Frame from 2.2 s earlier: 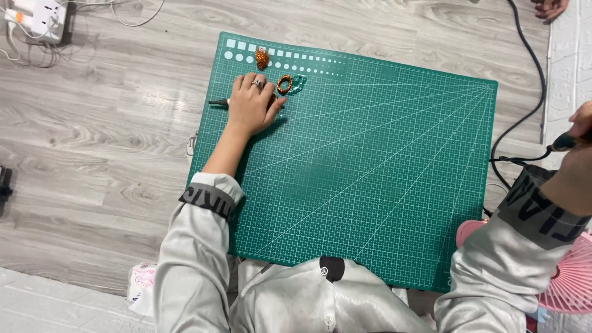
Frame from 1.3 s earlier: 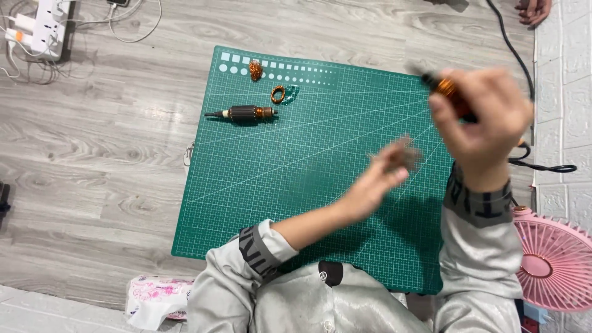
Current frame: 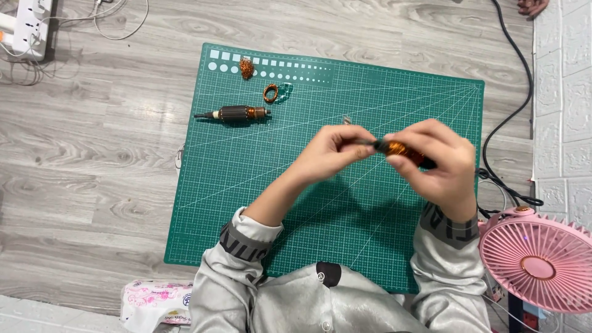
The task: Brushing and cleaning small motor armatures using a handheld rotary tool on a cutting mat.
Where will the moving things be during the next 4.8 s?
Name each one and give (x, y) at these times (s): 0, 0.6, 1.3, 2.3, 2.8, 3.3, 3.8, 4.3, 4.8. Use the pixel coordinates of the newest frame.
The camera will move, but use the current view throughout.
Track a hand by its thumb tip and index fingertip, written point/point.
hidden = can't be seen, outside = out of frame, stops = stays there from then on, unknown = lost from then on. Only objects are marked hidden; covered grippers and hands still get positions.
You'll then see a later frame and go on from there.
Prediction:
black and orange soldering iron wrapped in copper wire: (416, 157) (397, 183) (405, 178) (411, 177) (408, 200) (414, 201) (407, 193) (396, 183) (428, 159)
left hand: (373, 150)/(379, 146) (352, 168)/(348, 160) (358, 143)/(354, 154) (371, 170)/(372, 166) (347, 194)/(344, 183) (331, 161)/(330, 162) (321, 129)/(308, 129) (345, 152)/(345, 152) (356, 193)/(353, 194)
right hand: (388, 151)/(389, 136) (363, 191)/(360, 174) (366, 171)/(362, 158) (386, 180)/(376, 160) (370, 214)/(355, 204) (387, 220)/(369, 213) (371, 199)/(352, 181) (359, 176)/(351, 149) (400, 151)/(393, 129)

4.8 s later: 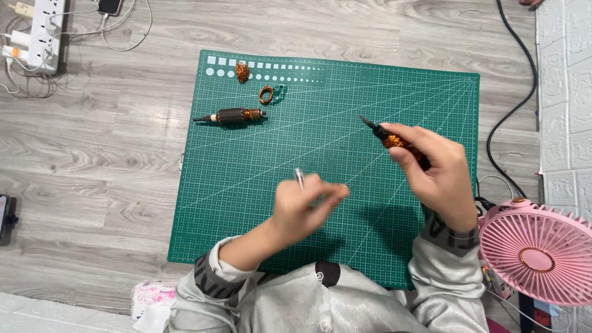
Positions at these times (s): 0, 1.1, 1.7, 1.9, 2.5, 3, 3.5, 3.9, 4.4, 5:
black and orange soldering iron wrapped in copper wire: (414, 154) (402, 188) (413, 164) (418, 159) (420, 156) (408, 189) (408, 168) (421, 157) (402, 190) (405, 178)
thin copper wire strand: hidden hidden (372, 159) (377, 164) hidden hidden hidden (387, 155) (364, 169) hidden
left hand: (346, 190)/(344, 191) (347, 133)/(339, 136) (366, 168)/(358, 166) (373, 174)/(366, 170) (374, 172)/(371, 172) (353, 172)/(352, 165) (363, 153)/(368, 157) (380, 161)/(381, 163) (356, 163)/(353, 158) (367, 162)/(357, 173)
right hand: (387, 147)/(380, 126) (369, 186)/(346, 167) (390, 156)/(382, 132) (397, 153)/(393, 128) (400, 153)/(393, 127) (371, 197)/(362, 167) (372, 160)/(362, 145) (394, 154)/(398, 128) (376, 196)/(372, 174) (364, 174)/(358, 158)

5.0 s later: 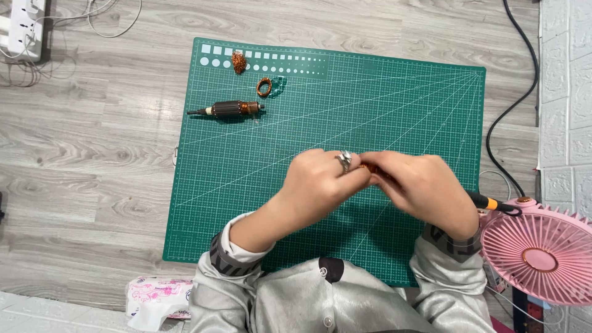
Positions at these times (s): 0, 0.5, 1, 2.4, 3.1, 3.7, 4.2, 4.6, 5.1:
black and orange soldering iron wrapped in copper wire: (412, 180) (425, 174) (412, 210) (412, 196) (413, 163) (556, 172) (566, 171) stops
thin copper wire strand: hidden hidden hidden hidden (370, 165) (433, 93) (396, 107) (401, 106) hidden
left hand: (373, 163)/(363, 175) (376, 166)/(379, 166) (354, 186)/(346, 174) (360, 152)/(350, 151) (378, 176)/(356, 174) (294, 120)/(300, 102) (148, 63)/(189, 87) (118, 79)/(150, 92) (171, 104)/(160, 79)
right hand: (369, 175)/(363, 158) (392, 180)/(395, 149) (383, 227)/(381, 197) (378, 204)/(366, 160) (373, 154)/(365, 132) outside/(572, 144) outside/(576, 155) outside/(577, 148) outside/(569, 151)

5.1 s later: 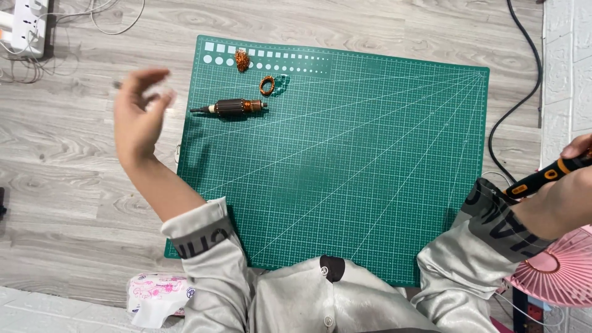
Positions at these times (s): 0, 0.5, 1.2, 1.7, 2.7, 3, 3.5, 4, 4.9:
black and orange soldering iron wrapped in copper wire: (569, 165) (491, 153) (420, 168) (411, 159) (390, 138) (377, 138) (406, 140) (411, 151) (422, 169)
left hand: (174, 99)/(164, 73) (371, 172)/(377, 139) (389, 179)/(395, 152) (381, 160)/(384, 137) (358, 143)/(354, 116) (371, 143)/(366, 117) (380, 144)/(379, 139) (370, 141)/(359, 136) (370, 159)/(355, 148)
right hand: outside/(573, 149) (467, 143)/(485, 114) (399, 176)/(404, 136) (383, 182)/(390, 117) (370, 154)/(377, 115) (365, 149)/(359, 118) (398, 139)/(391, 119) (379, 152)/(383, 132) (372, 174)/(372, 158)

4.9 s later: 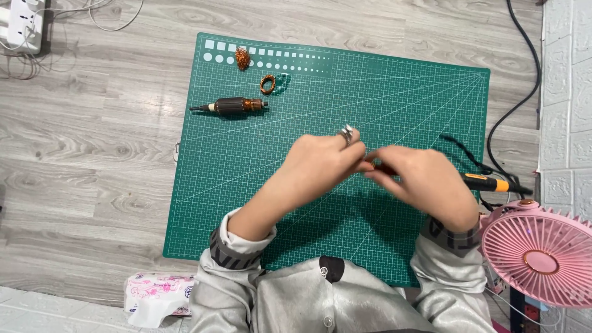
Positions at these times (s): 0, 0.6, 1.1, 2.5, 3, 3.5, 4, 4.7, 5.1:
black and orange soldering iron wrapped in copper wire: (421, 172) (441, 141) (413, 163) (407, 166) (406, 171) (402, 179) (410, 176) (423, 160) (443, 155)
left hand: (368, 162)/(354, 150) (380, 148)/(380, 165) (369, 134)/(373, 146) (367, 144)/(367, 151) (356, 140)/(358, 145) (348, 151)/(344, 147) (360, 152)/(353, 158) (375, 158)/(385, 152) (370, 149)/(371, 149)
right hand: (370, 177)/(371, 161) (411, 135)/(415, 106) (379, 164)/(376, 141) (374, 164)/(365, 145) (370, 170)/(359, 152) (365, 185)/(357, 151) (368, 172)/(358, 149) (392, 160)/(396, 120) (411, 146)/(422, 114)

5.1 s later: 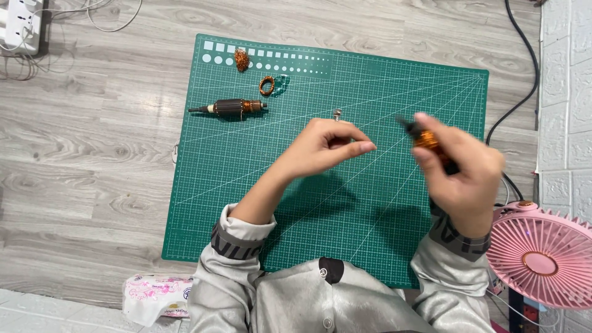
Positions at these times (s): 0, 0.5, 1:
black and orange soldering iron wrapped in copper wire: (442, 155) (557, 162) (504, 133)
thin copper wire strand: (388, 148) (430, 123) (375, 127)
left hand: (369, 150)/(370, 149) (288, 113)/(288, 116) (177, 146)/(170, 147)
right hand: (411, 146)/(421, 115) outside/(577, 132) (495, 113)/(515, 83)

